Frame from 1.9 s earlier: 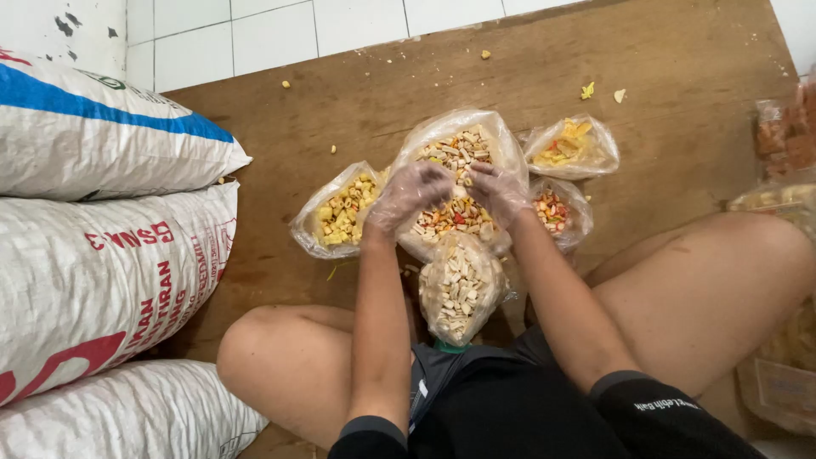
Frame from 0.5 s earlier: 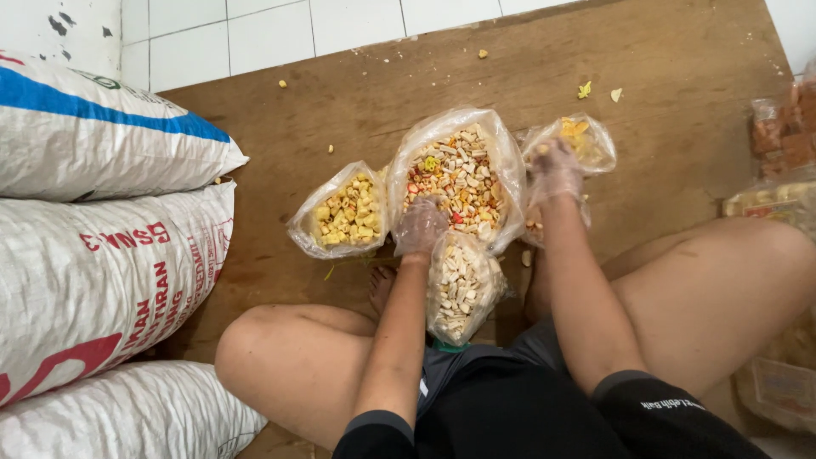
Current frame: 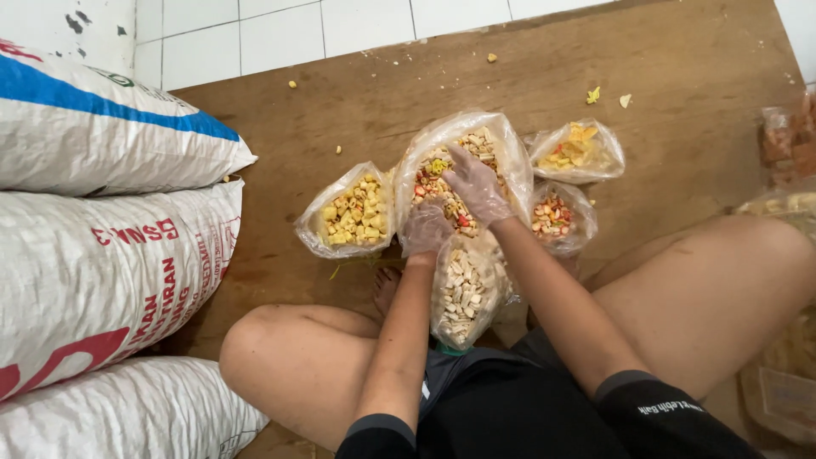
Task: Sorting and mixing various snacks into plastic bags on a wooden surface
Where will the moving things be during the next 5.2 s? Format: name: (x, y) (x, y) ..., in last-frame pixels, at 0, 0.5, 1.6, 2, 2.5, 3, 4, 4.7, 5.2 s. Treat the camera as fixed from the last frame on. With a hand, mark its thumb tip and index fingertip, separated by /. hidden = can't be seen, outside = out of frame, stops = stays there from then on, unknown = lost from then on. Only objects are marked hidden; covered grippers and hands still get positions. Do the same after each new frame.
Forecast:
left hand: (445, 214)/(437, 211) (434, 215)/(434, 216) (439, 169)/(435, 162) (375, 175)/(365, 174) (457, 204)/(459, 199) (428, 223)/(425, 211) (449, 213)/(446, 214) (442, 190)/(447, 183) (445, 177)/(448, 167)
right hand: (439, 175)/(448, 143) (480, 223)/(484, 222) (484, 172)/(485, 158) (489, 162)/(483, 157) (472, 162)/(472, 163) (402, 185)/(389, 183) (474, 204)/(472, 195) (461, 212)/(465, 213) (463, 183)/(463, 171)

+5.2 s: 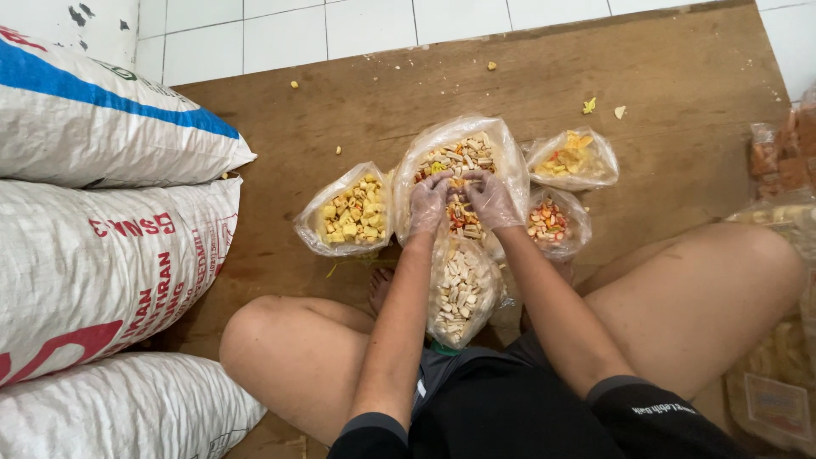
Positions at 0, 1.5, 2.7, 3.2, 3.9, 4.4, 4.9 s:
left hand: (449, 180)/(452, 171) (427, 174)/(428, 163) (439, 217)/(428, 218) (444, 220)/(435, 220) (449, 213)/(437, 212) (463, 185)/(463, 183) (482, 249)/(478, 240)
right hand: (466, 186)/(466, 175) (468, 170)/(471, 162) (473, 213)/(481, 210) (488, 245)/(497, 233) (458, 222)/(440, 198) (477, 176)/(476, 170) (490, 179)/(489, 173)

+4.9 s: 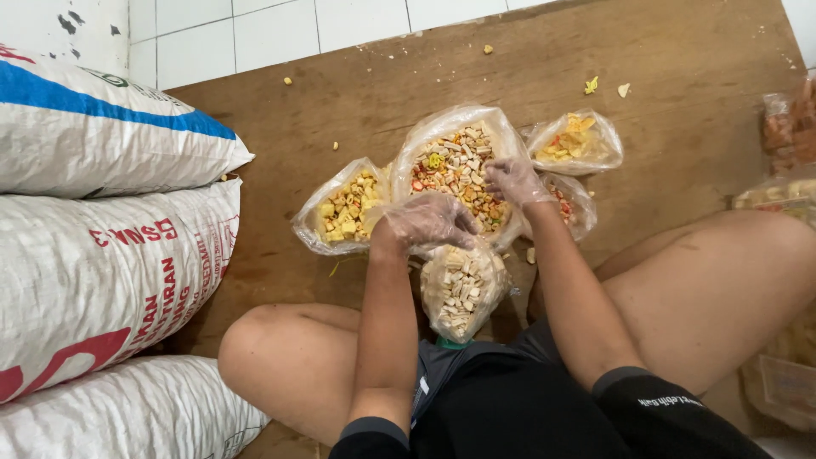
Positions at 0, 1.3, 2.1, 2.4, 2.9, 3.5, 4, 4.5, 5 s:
pale yellow chip: hidden hidden hidden hidden hidden (466, 173) (507, 155) (585, 121) (585, 121)
left hand: (478, 245)/(475, 236) (433, 215)/(431, 211) (449, 199)/(448, 192) (439, 171)/(435, 162) (472, 223)/(466, 226) (442, 206)/(444, 203) (435, 207)/(433, 209) (435, 209)/(437, 207) (433, 209)/(440, 208)
right hand: (488, 170)/(486, 165) (456, 193)/(453, 174) (486, 208)/(491, 190) (488, 213)/(495, 209) (491, 208)/(490, 191) (479, 173)/(475, 157) (514, 157)/(511, 144) (507, 155)/(506, 147) (532, 141)/(544, 142)

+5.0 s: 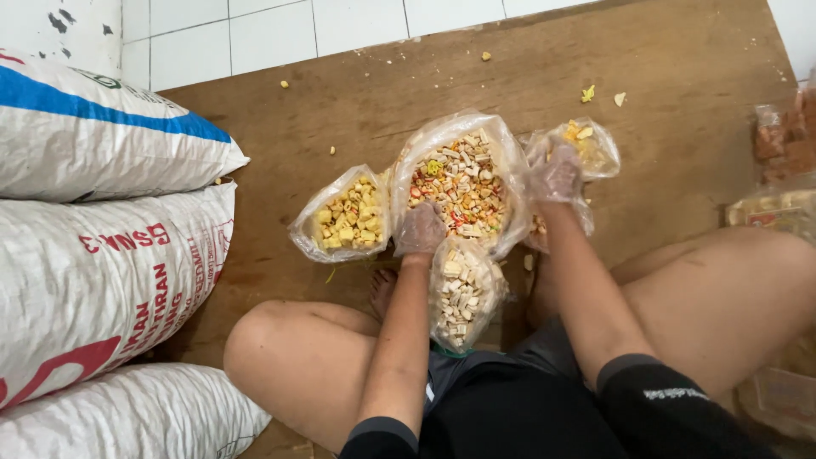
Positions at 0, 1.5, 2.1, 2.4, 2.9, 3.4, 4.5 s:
left hand: (433, 218)/(439, 217) (430, 216)/(439, 215) (431, 217)/(437, 216) (433, 216)/(434, 217) (438, 204)/(438, 202) (437, 181)/(434, 173) (444, 231)/(442, 239)
right hand: (532, 151)/(543, 152) (591, 145)/(600, 125) (553, 185)/(551, 182) (529, 167)/(529, 153) (456, 217)/(457, 203) (457, 197)/(454, 183) (469, 164)/(466, 159)

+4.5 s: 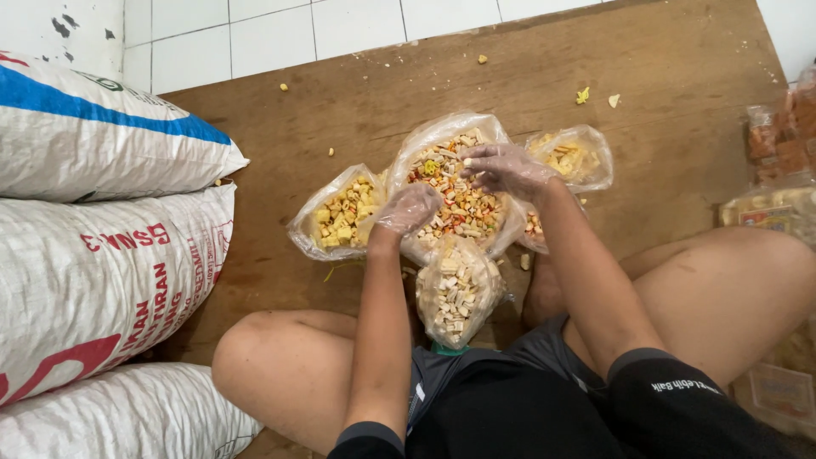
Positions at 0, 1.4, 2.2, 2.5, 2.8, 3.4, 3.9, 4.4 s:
left hand: (443, 228)/(441, 236) (447, 214)/(448, 210) (438, 214)/(447, 210) (459, 200)/(454, 186) (449, 176)/(444, 164) (461, 238)/(456, 234) (440, 205)/(448, 204) (445, 213)/(434, 214)
right hand: (467, 160)/(464, 155) (452, 173)/(454, 160) (462, 189)/(460, 179) (467, 173)/(468, 158) (474, 167)/(469, 155) (474, 158)/(473, 159) (424, 246)/(422, 247) (463, 223)/(467, 215)

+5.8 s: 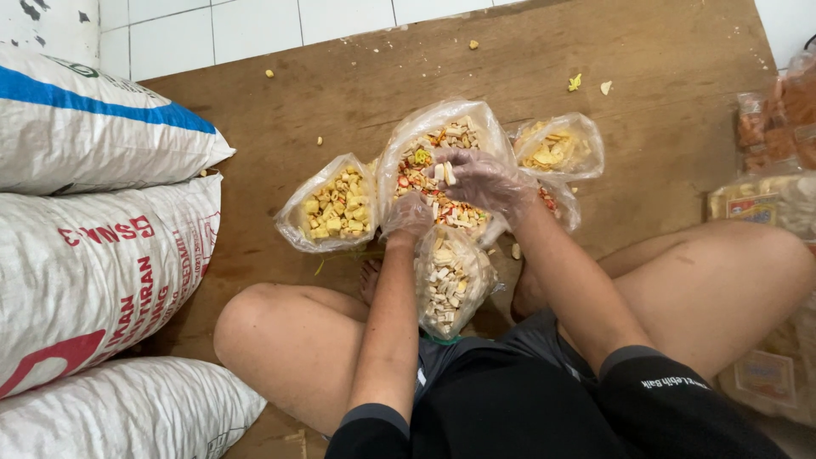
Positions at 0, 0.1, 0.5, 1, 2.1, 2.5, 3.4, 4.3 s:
bunch of white snack sticks: (445, 173) (440, 169) (438, 209) hidden hidden hidden hidden hidden
white snack stick: hidden hidden hidden hidden (577, 136) (500, 128) hidden hidden
left hand: (426, 210)/(428, 212) (428, 210)/(429, 212) (432, 212)/(431, 210) (431, 208)/(430, 209) (429, 209)/(430, 209) (428, 209)/(429, 210) (430, 207)/(433, 204) (462, 231)/(455, 229)
right hand: (450, 171)/(437, 158) (451, 169)/(435, 158) (440, 220)/(425, 210) (430, 282)/(429, 281) (598, 115)/(581, 109) (502, 135)/(497, 105) (417, 250)/(425, 240) (462, 227)/(467, 213)

